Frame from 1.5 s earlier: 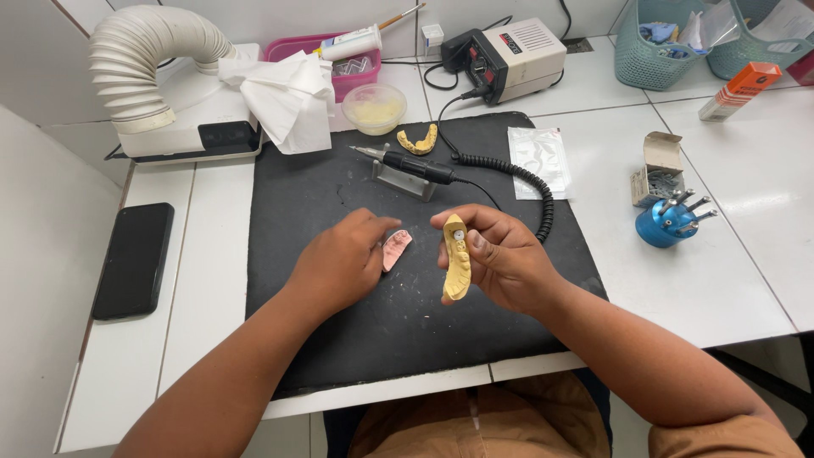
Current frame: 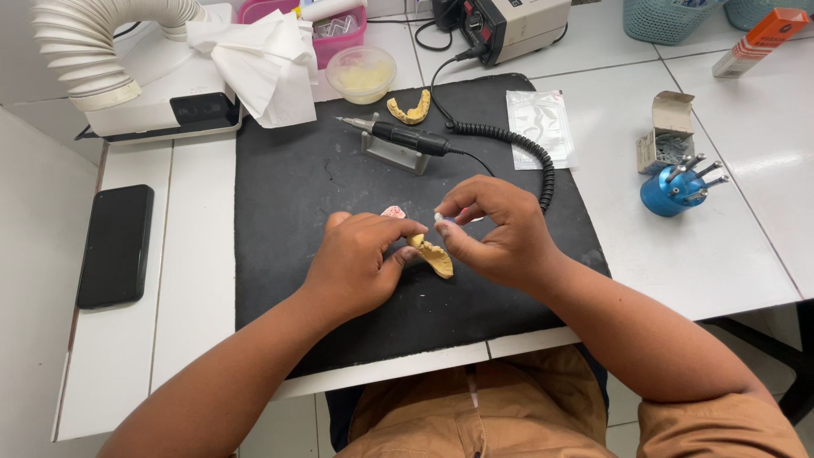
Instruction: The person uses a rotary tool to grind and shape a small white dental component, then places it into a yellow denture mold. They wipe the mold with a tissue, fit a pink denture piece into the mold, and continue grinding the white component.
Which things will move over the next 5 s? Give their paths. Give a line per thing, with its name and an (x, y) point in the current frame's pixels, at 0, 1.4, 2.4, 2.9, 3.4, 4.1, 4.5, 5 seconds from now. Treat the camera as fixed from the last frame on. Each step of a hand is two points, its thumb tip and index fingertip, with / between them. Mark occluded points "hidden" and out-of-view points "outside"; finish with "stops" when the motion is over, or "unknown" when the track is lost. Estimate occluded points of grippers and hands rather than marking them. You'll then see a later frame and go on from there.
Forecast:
small white dental crown: (439, 219) (427, 237) (402, 225) (402, 223) (403, 225) (395, 224) (384, 225) (382, 229)
rotary tool handpiece with coiled cord: (399, 135) (399, 135) (399, 135) (399, 135) (399, 135) (399, 135) (383, 132) outside
left hand: (412, 253)/(419, 235) (419, 242)/(429, 238) (397, 229)/(405, 221) (400, 227)/(409, 222) (400, 231)/(410, 225) (391, 228)/(400, 225) (383, 228)/(391, 227) (380, 231)/(388, 229)
right hand: (441, 226)/(446, 217) (427, 247)/(433, 227) (526, 261)/(532, 253) unknown

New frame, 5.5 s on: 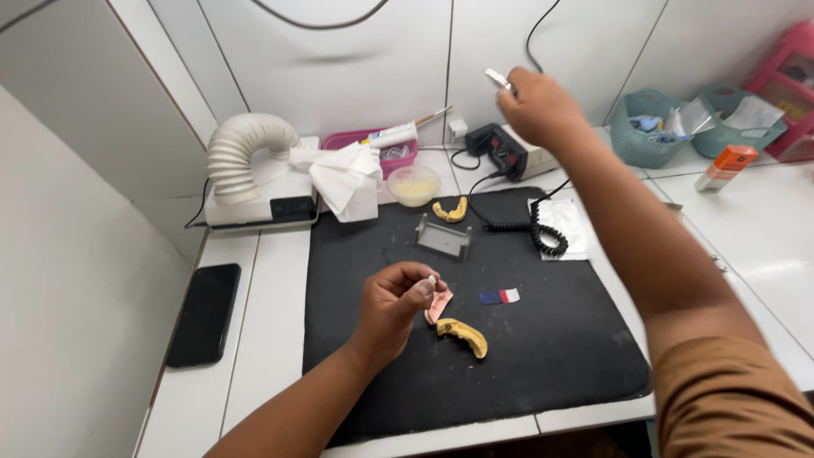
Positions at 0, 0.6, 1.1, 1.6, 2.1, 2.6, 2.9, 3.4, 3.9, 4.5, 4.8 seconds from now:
small white dental crown: (431, 280) (452, 303) (461, 303) (465, 308) (467, 322) (464, 329) stops
rotary tool handpiece with coiled cord: (507, 87) (509, 293) (497, 314) (500, 322) (506, 311) (498, 285) (502, 310) (494, 316) stops
left hand: (430, 284)/(438, 282) (442, 305)/(455, 304) (452, 310)/(461, 306) (462, 316)/(468, 315) (462, 326)/(466, 321) (463, 342)/(457, 323) (466, 343)/(458, 324) (468, 344)/(462, 325) stops
right hand: (502, 93)/(514, 94) (489, 299)/(488, 274) (471, 312)/(472, 288) (474, 317)/(480, 296) (483, 320)/(497, 292) (485, 294)/(494, 286) (475, 335)/(511, 306) (467, 337)/(517, 313) stops

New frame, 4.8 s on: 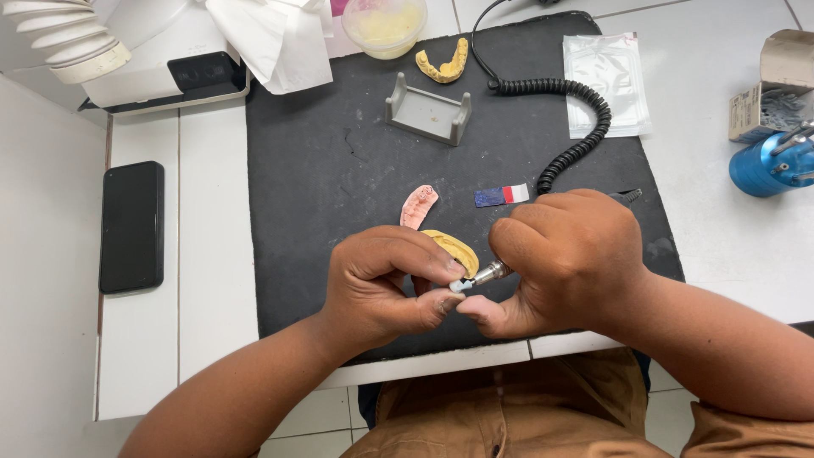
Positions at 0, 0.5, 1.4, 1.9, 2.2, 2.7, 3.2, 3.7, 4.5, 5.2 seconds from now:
small white dental crown: (455, 286) (456, 286) (455, 286) (455, 284) (456, 282) (452, 283) (454, 285) (464, 274) stops
rotary tool handpiece with coiled cord: (496, 268) (498, 268) (497, 265) (496, 269) (497, 265) (500, 264) (508, 273) (516, 292) (515, 301) (525, 297)
left hand: (454, 305)/(448, 281) (453, 304)/(447, 280) (452, 302)/(447, 281) (452, 301)/(447, 280) (451, 301)/(445, 277) (451, 300)/(442, 276) (455, 305)/(441, 279) (461, 292)/(455, 270) (451, 278)/(457, 275) (450, 275)/(461, 272)
right hand: (450, 299)/(530, 264) (450, 299)/(533, 267) (449, 301)/(528, 263) (450, 299)/(530, 267) (451, 298)/(527, 263) (449, 296)/(524, 260) (459, 300)/(513, 262) (465, 290)/(477, 263) (460, 294)/(482, 267) (459, 297)/(486, 257)

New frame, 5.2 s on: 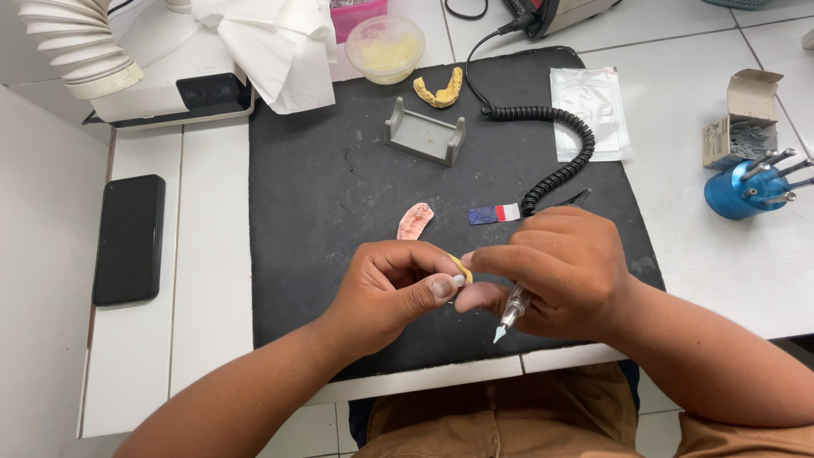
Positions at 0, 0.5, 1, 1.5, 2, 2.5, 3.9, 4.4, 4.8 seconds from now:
small white dental crown: (458, 280) (452, 266) (450, 257) (450, 258) (452, 258) stops
rotary tool handpiece with coiled cord: (518, 302) (505, 258) stops
left hand: (447, 283)/(457, 281) (439, 268)/(452, 266) (435, 262)/(446, 264) (434, 261)/(446, 263) (437, 260)/(448, 263) (438, 264)/(450, 266) stops
right hand: (456, 303)/(481, 265) (457, 274)/(520, 259) stops

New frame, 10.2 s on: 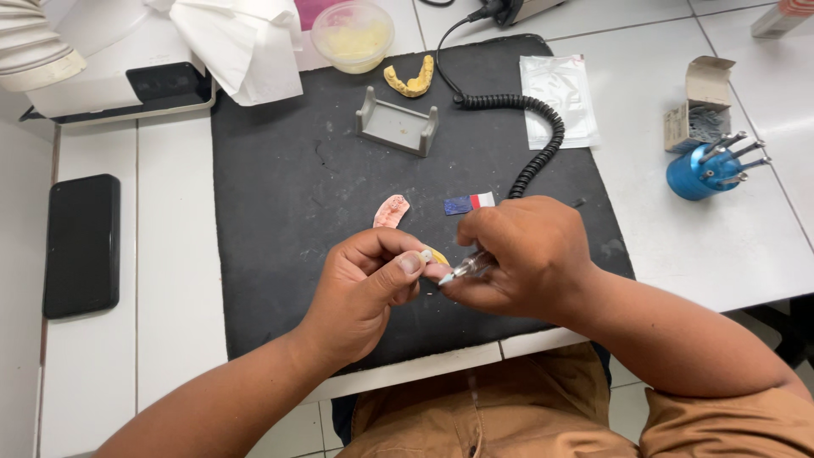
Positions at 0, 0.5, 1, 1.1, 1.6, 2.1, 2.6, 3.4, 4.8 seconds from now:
small white dental crown: (425, 256) (430, 254) (433, 261) (434, 262) (431, 267) (438, 261) (434, 258) (419, 237) (449, 276)
rotary tool handpiece with coiled cord: (476, 262) (478, 289) (480, 293) (480, 297) (481, 269) (485, 290) (572, 273) (547, 226) (508, 284)
left hand: (414, 259)/(425, 259) (423, 257)/(432, 255) (426, 263)/(433, 259) (425, 265)/(432, 259) (424, 274)/(430, 272) (431, 267)/(436, 268) (428, 265)/(431, 262) (418, 244)/(427, 240) (439, 283)/(448, 281)
right hand: (435, 268)/(471, 243) (440, 258)/(448, 248) (447, 262)/(447, 259) (447, 262)/(449, 259) (440, 270)/(472, 246) (450, 270)/(459, 257) (501, 266)/(516, 255) (547, 235)/(539, 218) (460, 281)/(459, 255)

